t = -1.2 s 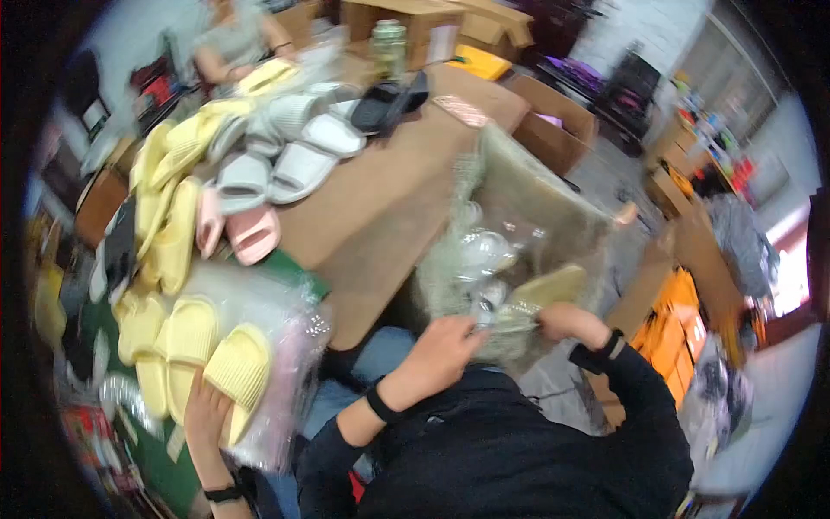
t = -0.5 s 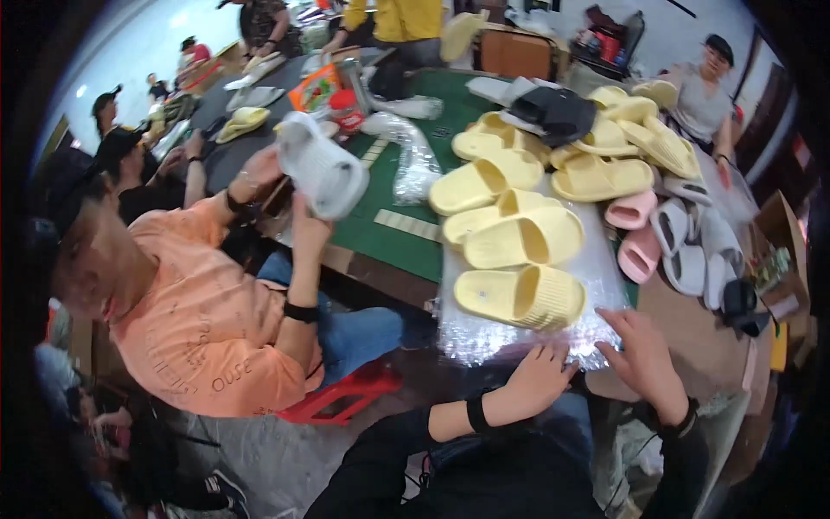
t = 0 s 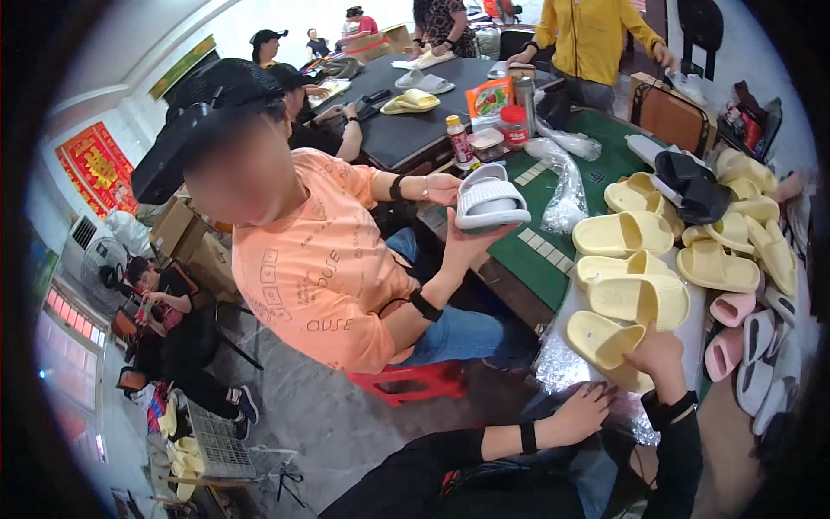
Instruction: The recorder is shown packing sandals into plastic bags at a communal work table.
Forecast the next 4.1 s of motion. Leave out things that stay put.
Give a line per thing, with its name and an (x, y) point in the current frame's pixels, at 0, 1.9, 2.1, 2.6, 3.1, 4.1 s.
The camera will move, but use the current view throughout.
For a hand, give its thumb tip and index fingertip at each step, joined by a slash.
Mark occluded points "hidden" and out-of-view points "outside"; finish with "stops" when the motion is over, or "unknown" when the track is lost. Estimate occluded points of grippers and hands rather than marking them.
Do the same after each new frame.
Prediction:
pair of yellow sandals: (610, 348) (714, 455) stops
pair of yellow sandals: (630, 270) (630, 270) (630, 270) (634, 257) (630, 270) (650, 423)
left hand: (597, 428)/(607, 404) (584, 393)/(597, 373) (582, 395)/(594, 372) (585, 368)/(588, 355) (576, 358)/(586, 345) (607, 357)/(621, 342)
right hand: (630, 353)/(657, 317) (603, 280)/(620, 257) (601, 259)/(623, 241) (609, 246)/(635, 248) (612, 282)/(633, 263) (630, 437)/(637, 427)

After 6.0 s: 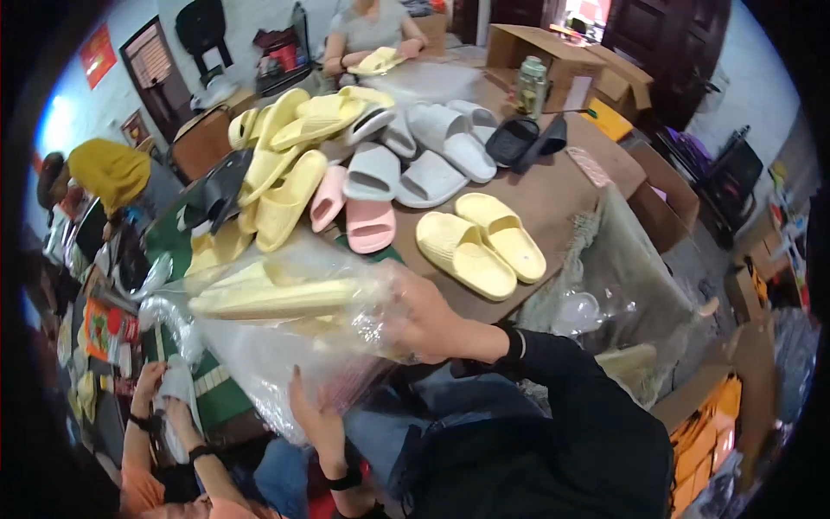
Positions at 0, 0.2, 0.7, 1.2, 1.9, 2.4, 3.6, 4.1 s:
pair of yellow sandals: (481, 244) (481, 244) (481, 244) (481, 244) (462, 321) (391, 388) (299, 351) (413, 304)
pair of yellow sandals: (283, 293) (381, 224) (569, 210) (546, 209) (536, 220) stops
clear plastic bag: (305, 298) (414, 243) (573, 239) (554, 230) (550, 240) stops
clear plastic bag: hidden hidden hidden hidden (298, 328) (293, 323) (298, 352) (429, 299)
left hand: (312, 394)/(289, 377) (342, 388)/(331, 370) (343, 387)/(331, 370) (342, 392)/(328, 373) (323, 392)/(315, 379) (319, 395)/(311, 379) (371, 405)/(364, 392) (332, 409)/(302, 397)
right hand: (382, 317)/(366, 286) (481, 276)/(480, 242) (596, 236)/(590, 217) (543, 260)/(530, 236) (485, 312)/(482, 306) (424, 406)/(426, 393) (416, 442)/(381, 381) (498, 271)/(496, 249)

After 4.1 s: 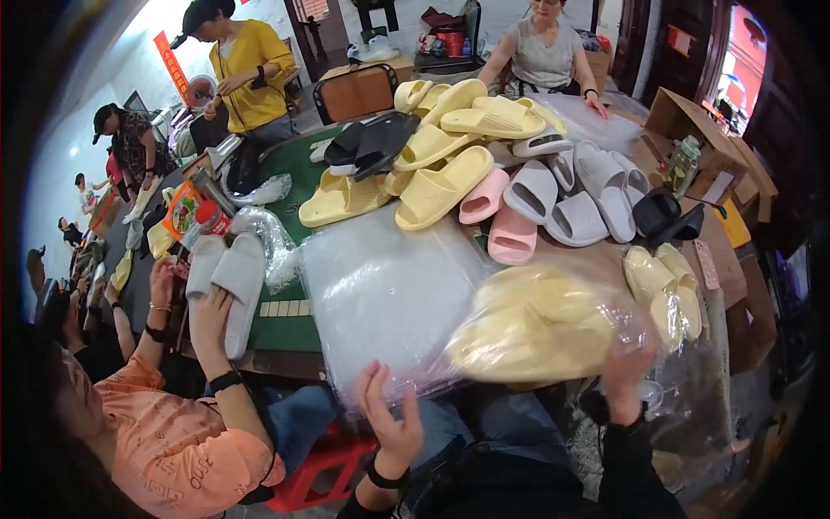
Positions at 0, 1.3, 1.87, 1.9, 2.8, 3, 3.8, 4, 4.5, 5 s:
pair of yellow sandals: (538, 327) (650, 296) stops
pair of light grey sandals: (227, 288) (227, 288) (358, 266) (357, 266) (453, 313) (452, 311) (444, 451) (448, 426) (454, 407) (464, 361)
clear plastic bag: (545, 327) (651, 322) stops
left hand: (410, 390)/(389, 369) (379, 332)/(369, 310) (355, 277)/(357, 257) (355, 276)/(356, 256) (399, 375)/(384, 352) (408, 385)/(395, 359) (400, 396)/(390, 369) (393, 387)/(382, 363) (378, 368)/(379, 356) (415, 384)/(422, 365)
right hand: (616, 327)/(622, 307) (498, 336)/(502, 301) (590, 325)/(604, 301) (590, 325)/(604, 301) (452, 348)/(447, 325) (431, 329)/(432, 308) (493, 459)/(462, 449) (482, 446)/(464, 433) (478, 431)/(477, 414) (461, 383)/(470, 372)

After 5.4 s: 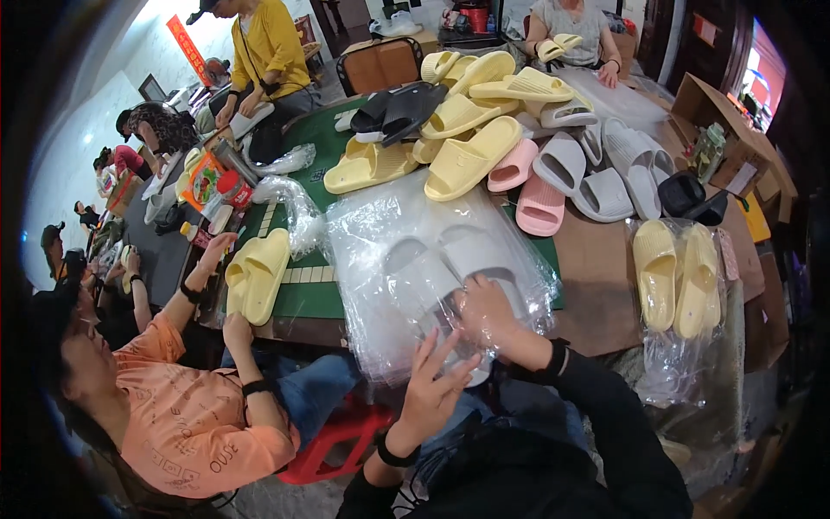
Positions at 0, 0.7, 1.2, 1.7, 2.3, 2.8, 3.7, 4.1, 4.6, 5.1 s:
pair of light grey sandals: (454, 288) (423, 295) (422, 306) (402, 281) (387, 277) (410, 305) (702, 247) stops
pair of yellow sandals: (472, 158) (472, 158) (472, 158) (472, 158) (472, 158) (472, 158) (472, 158) (472, 158) (469, 156) (441, 227)
clear plastic bag: (434, 279) (425, 288) (408, 303) (405, 299) (401, 296) (413, 315) (707, 272) stops
left hand: (466, 378)/(477, 358) (399, 373)/(380, 352) (371, 367)/(345, 345) (400, 368)/(385, 345) (411, 377)/(415, 365) (430, 389)/(429, 365) (444, 352)/(442, 323) (451, 351)/(446, 321) (452, 350)/(446, 321) (451, 354)/(446, 328)
right hand: (447, 317)/(454, 303) (417, 310)/(428, 299) (415, 316)/(426, 306) (386, 292)/(396, 280) (430, 421)/(386, 362) (464, 311)/(445, 277) (694, 309)/(703, 272) (479, 237)/(490, 196) (451, 171)/(465, 146) (418, 262)/(437, 252)

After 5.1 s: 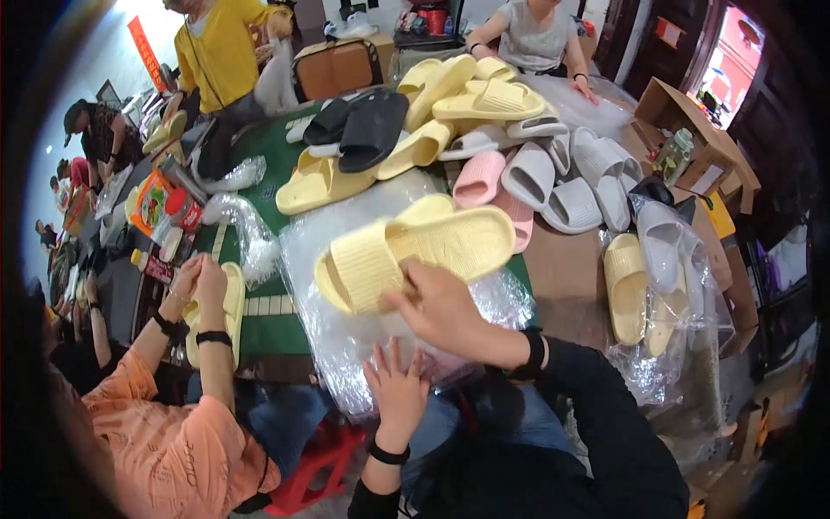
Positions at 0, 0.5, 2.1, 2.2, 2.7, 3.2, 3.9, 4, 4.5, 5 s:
pair of yellow sandals: (412, 253) (420, 307) (480, 401) (478, 405) (495, 359) (451, 303) (486, 323) (477, 320) (507, 311) (442, 303)
clear plastic bag: (402, 318) (402, 318) (410, 286) (415, 292) (438, 306) (445, 302) (474, 308) (475, 308) (501, 305) (461, 324)
left hand: (426, 376)/(418, 350) (425, 369)/(420, 344) (393, 373)/(392, 357) (390, 362)/(387, 348) (426, 367)/(429, 348) (471, 380)/(480, 361) (450, 386)/(452, 356) (444, 385)/(450, 356) (460, 400)/(442, 373) (441, 404)/(424, 372)
right hand: (390, 293)/(409, 280) (437, 342)/(438, 319) (499, 395)/(494, 380) (498, 399)/(494, 385) (496, 365)/(500, 355) (448, 309)/(459, 298) (487, 327)/(500, 326) (479, 324)/(493, 322) (515, 332)/(526, 328) (443, 303)/(454, 299)

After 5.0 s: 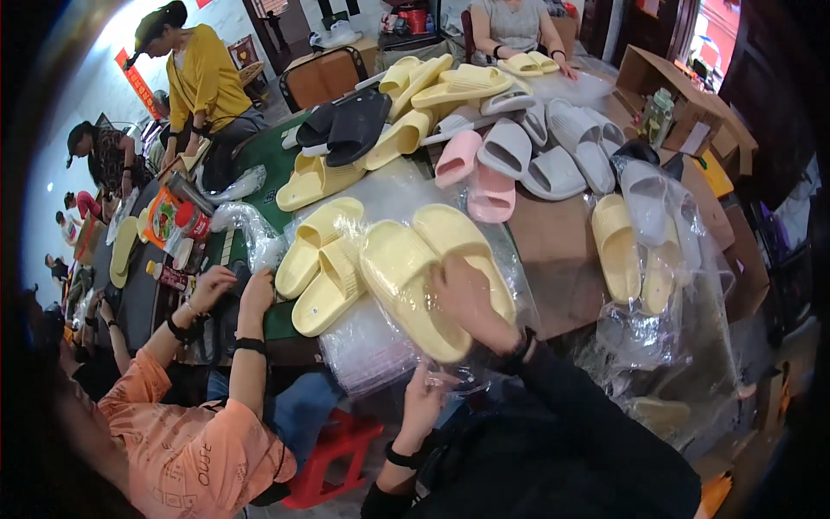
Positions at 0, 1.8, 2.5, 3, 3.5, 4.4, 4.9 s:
pair of yellow sandals: (630, 254) (630, 254) (643, 287) (643, 277) (642, 248) (615, 294) (621, 304)
pair of yellow sandals: hidden (661, 301) (661, 303) hidden hidden (683, 269) (688, 259)
pair of light grey sandals: (658, 208) (658, 208) (658, 208) (661, 234) (650, 202) (646, 238) (648, 231)
pair of yellow sandals: (434, 276) (675, 201) (675, 201) (659, 215) (649, 183) (614, 217) (608, 227)
clear plastic bag: (635, 291) (635, 291) (644, 316) (646, 313) (653, 291) (612, 327) (616, 330)
clear plastic bag: (674, 234) (674, 234) (674, 234) (674, 261) (668, 226) (655, 272) (660, 258)
clear plastic bag: (444, 285) (666, 220) (655, 228) (631, 240) (620, 206) (592, 250) (593, 256)
left hand: (443, 378)/(424, 346) (529, 370)/(539, 344) (623, 308)/(610, 309) (605, 280)/(612, 279) (597, 225)/(621, 229) (555, 264)/(585, 264) (571, 299)/(539, 289)
right hand: (434, 276)/(446, 272) (663, 289)/(663, 235) (670, 263)/(666, 246) (651, 318)/(649, 270) (647, 295)/(650, 244) (660, 294)/(670, 296) (694, 258)/(688, 251)

